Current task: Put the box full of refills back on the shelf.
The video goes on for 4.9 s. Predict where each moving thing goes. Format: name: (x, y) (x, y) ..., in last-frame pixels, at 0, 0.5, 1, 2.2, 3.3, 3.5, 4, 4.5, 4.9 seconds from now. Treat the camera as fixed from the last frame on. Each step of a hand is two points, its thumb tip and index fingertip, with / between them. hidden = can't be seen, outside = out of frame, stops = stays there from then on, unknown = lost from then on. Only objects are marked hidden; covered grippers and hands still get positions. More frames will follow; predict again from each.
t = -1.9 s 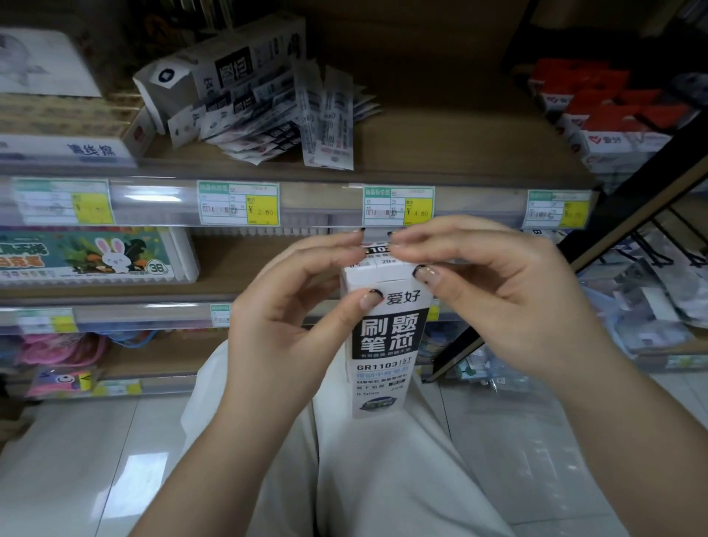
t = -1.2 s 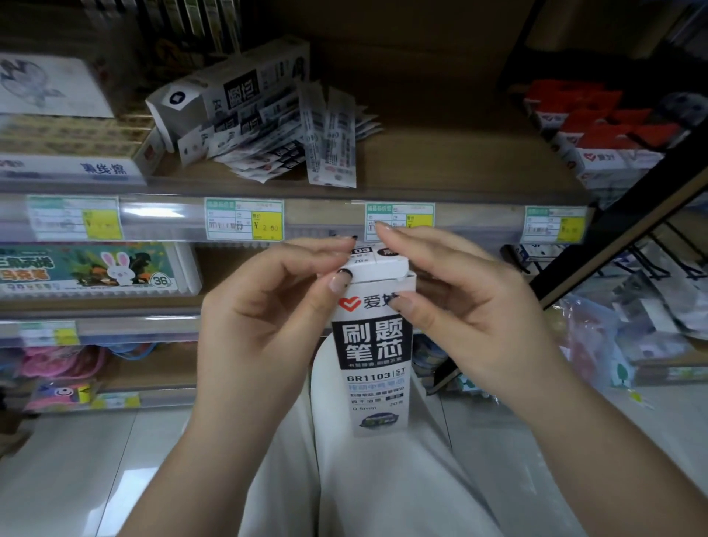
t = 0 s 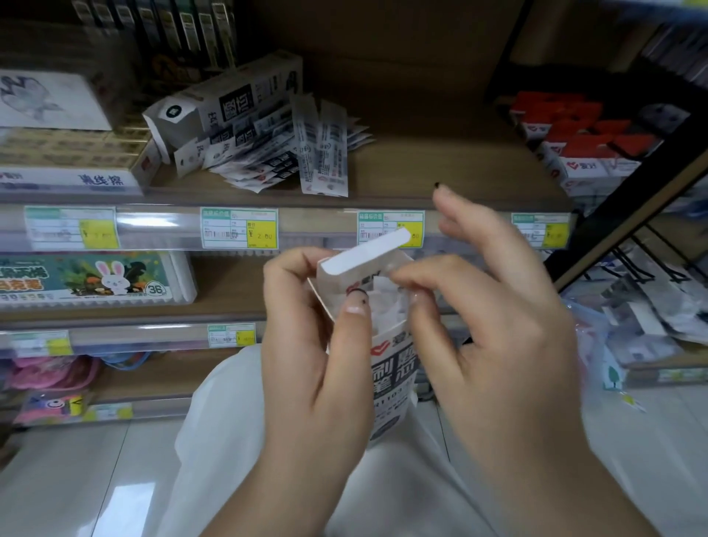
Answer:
white and black pen refill box: (378, 343) (386, 341) (381, 355) (389, 372) (399, 359) (400, 358) (401, 374) (412, 362) (403, 364)
left hand: (358, 297)/(351, 260) (364, 308)/(373, 248) (334, 302)/(361, 271) (353, 307)/(382, 273) (366, 319)/(394, 269) (371, 321)/(394, 269) (436, 419)/(414, 338) (437, 401)/(418, 349) (439, 408)/(413, 346)
right hand: (425, 284)/(401, 271) (382, 277)/(365, 292) (377, 281)/(404, 301) (350, 281)/(351, 290) (437, 339)/(399, 320) (433, 354)/(402, 346) (397, 374)/(396, 351) (388, 380)/(405, 359) (370, 379)/(393, 357)

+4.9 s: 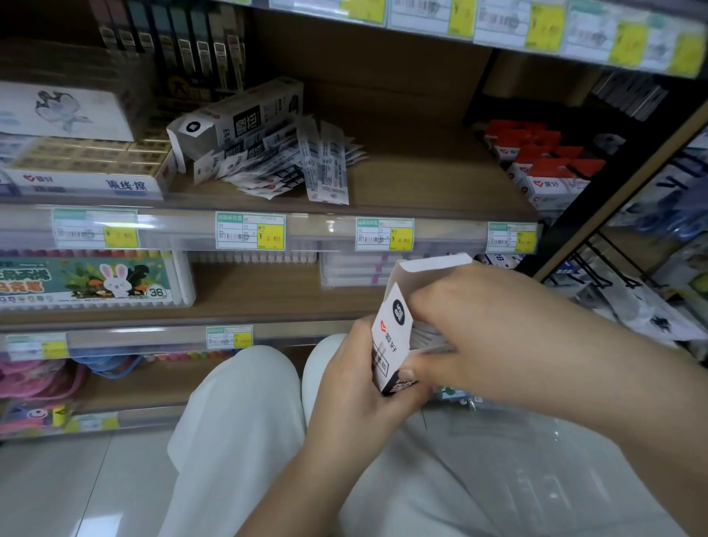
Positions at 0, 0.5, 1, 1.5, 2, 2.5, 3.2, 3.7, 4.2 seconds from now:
white and black pen refill box: (403, 341) (396, 331) (394, 329) (395, 336) (392, 341) (390, 346) (399, 346) stops
left hand: (433, 381)/(409, 329) (427, 367)/(397, 320) (426, 354)/(395, 299) (375, 299)/(392, 268) (364, 282)/(381, 250) (373, 292)/(397, 261) (406, 309)/(415, 261) (376, 278)/(401, 248) (383, 292)/(413, 279)
right hand: (379, 347)/(396, 332) (368, 336)/(372, 311) (426, 285)/(420, 290) (408, 289)/(407, 264) (417, 281)/(381, 266) (397, 306)/(380, 280) (402, 308)/(387, 278) (402, 283)/(375, 274) (404, 301)/(402, 226)

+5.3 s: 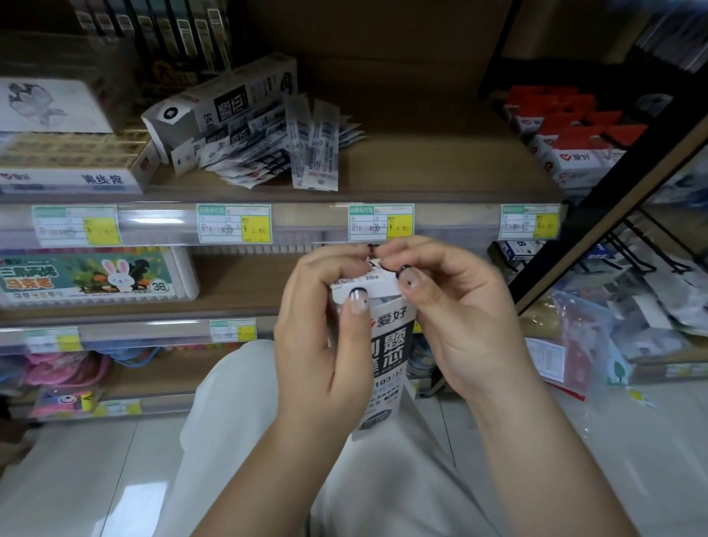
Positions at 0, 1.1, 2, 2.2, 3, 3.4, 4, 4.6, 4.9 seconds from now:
white and black pen refill box: (383, 343) (359, 351) (361, 353) (358, 354) (353, 354) (359, 354) (359, 352) (361, 346) (360, 344)
left hand: (353, 279)/(369, 259) (321, 269)/(336, 249) (328, 282)/(338, 252) (328, 285)/(330, 245) (333, 291)/(317, 283) (341, 296)/(327, 290) (334, 287)/(332, 292) (343, 273)/(347, 269) (350, 265)/(343, 257)
right hand: (405, 270)/(387, 261) (373, 307)/(371, 263) (392, 286)/(374, 274) (388, 283)/(369, 269) (382, 293)/(369, 283) (394, 296)/(376, 288) (396, 289)/(379, 281) (400, 284)/(381, 273) (399, 284)/(381, 272)

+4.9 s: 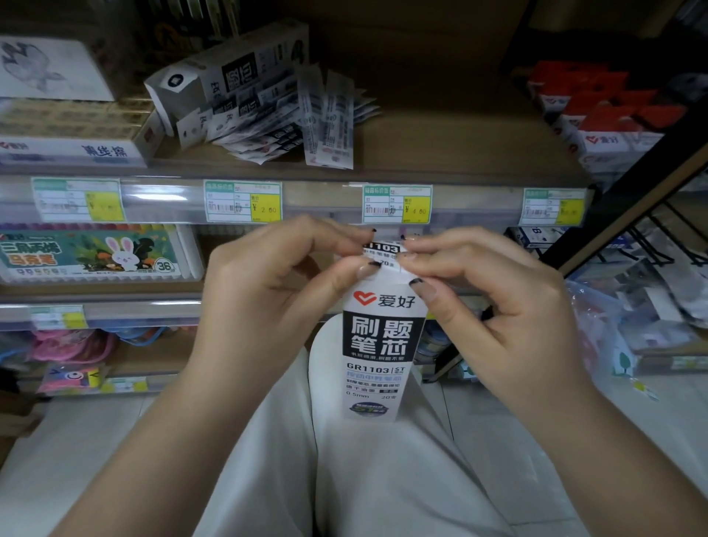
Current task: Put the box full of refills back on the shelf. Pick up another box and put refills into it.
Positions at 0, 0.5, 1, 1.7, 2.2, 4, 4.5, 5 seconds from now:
white and black pen refill box: (379, 332) (387, 331) (385, 336) (386, 303) (383, 309) (567, 312) (515, 112) (504, 104)
left hand: (373, 248)/(364, 239) (359, 268)/(376, 245) (377, 286)/(375, 260) (435, 286)/(354, 221) (431, 295)/(353, 233) (555, 357)/(586, 212) unknown
right hand: (422, 270)/(402, 256) (417, 269)/(402, 260) (397, 268)/(381, 260) (379, 254)/(348, 240) (379, 262)/(329, 253) (529, 388)/(544, 254) (520, 178)/(533, 105) (518, 158)/(512, 101)

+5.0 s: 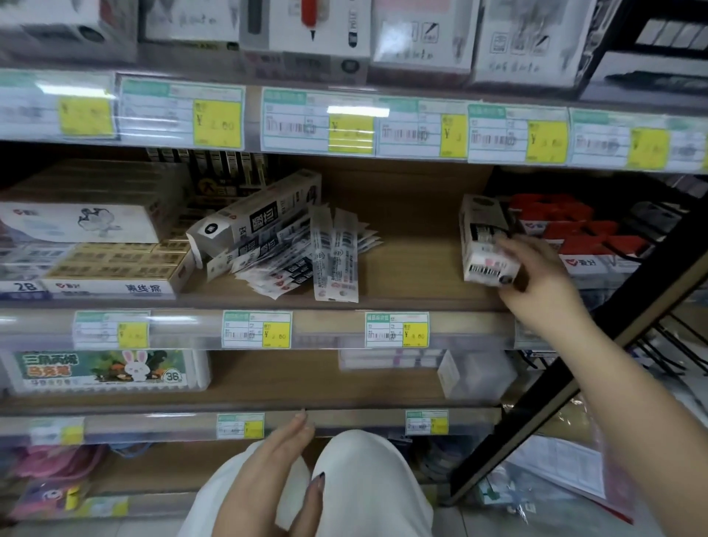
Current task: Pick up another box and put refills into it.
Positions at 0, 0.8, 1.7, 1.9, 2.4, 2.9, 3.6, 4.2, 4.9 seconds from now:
bunch of pen refill packets: (269, 251) (290, 244) (288, 228) (284, 219) (261, 209) (299, 210) (319, 240) (272, 219) (248, 222)
loose pen refill packets: (335, 254) (331, 257) (339, 267) (335, 272) (322, 280) (313, 283) stops
left hand: (332, 475)/(334, 419) (266, 268)/(249, 245) (232, 255)/(240, 239) (219, 254)/(230, 223) (194, 251)/(201, 232) (236, 237)/(253, 210) (222, 288)/(269, 231) (253, 247)/(186, 191) (300, 243)/(283, 242)
right hand: (507, 283)/(494, 237) (310, 259)/(342, 238) (336, 250)/(360, 225) (331, 251)/(351, 227) (329, 257)/(354, 227) (332, 248)/(370, 160) (371, 249)/(350, 219) (335, 263)/(341, 221) (277, 296)/(286, 252)

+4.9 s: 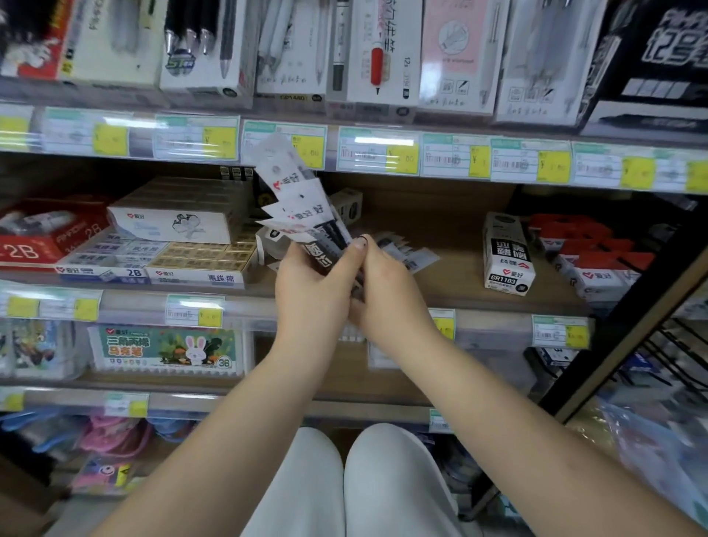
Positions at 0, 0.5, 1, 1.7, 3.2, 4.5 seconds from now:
open empty pen refill box: (332, 214) (332, 214) (332, 214) (332, 214) (312, 223) (317, 199)
bunch of pen refill packets: (319, 221) (364, 288) (378, 325) (391, 347) (411, 267) (420, 260)
left hand: (357, 238)/(346, 237) (405, 307)/(374, 296) (408, 343)/(383, 326) (416, 370)/(409, 347) (260, 237)/(249, 222) (264, 203)/(256, 196)
right hand: (333, 282)/(341, 248) (378, 319)/(360, 321) (375, 382)/(377, 352) (354, 344)/(360, 284) (372, 255)/(373, 263) (379, 254)/(377, 254)

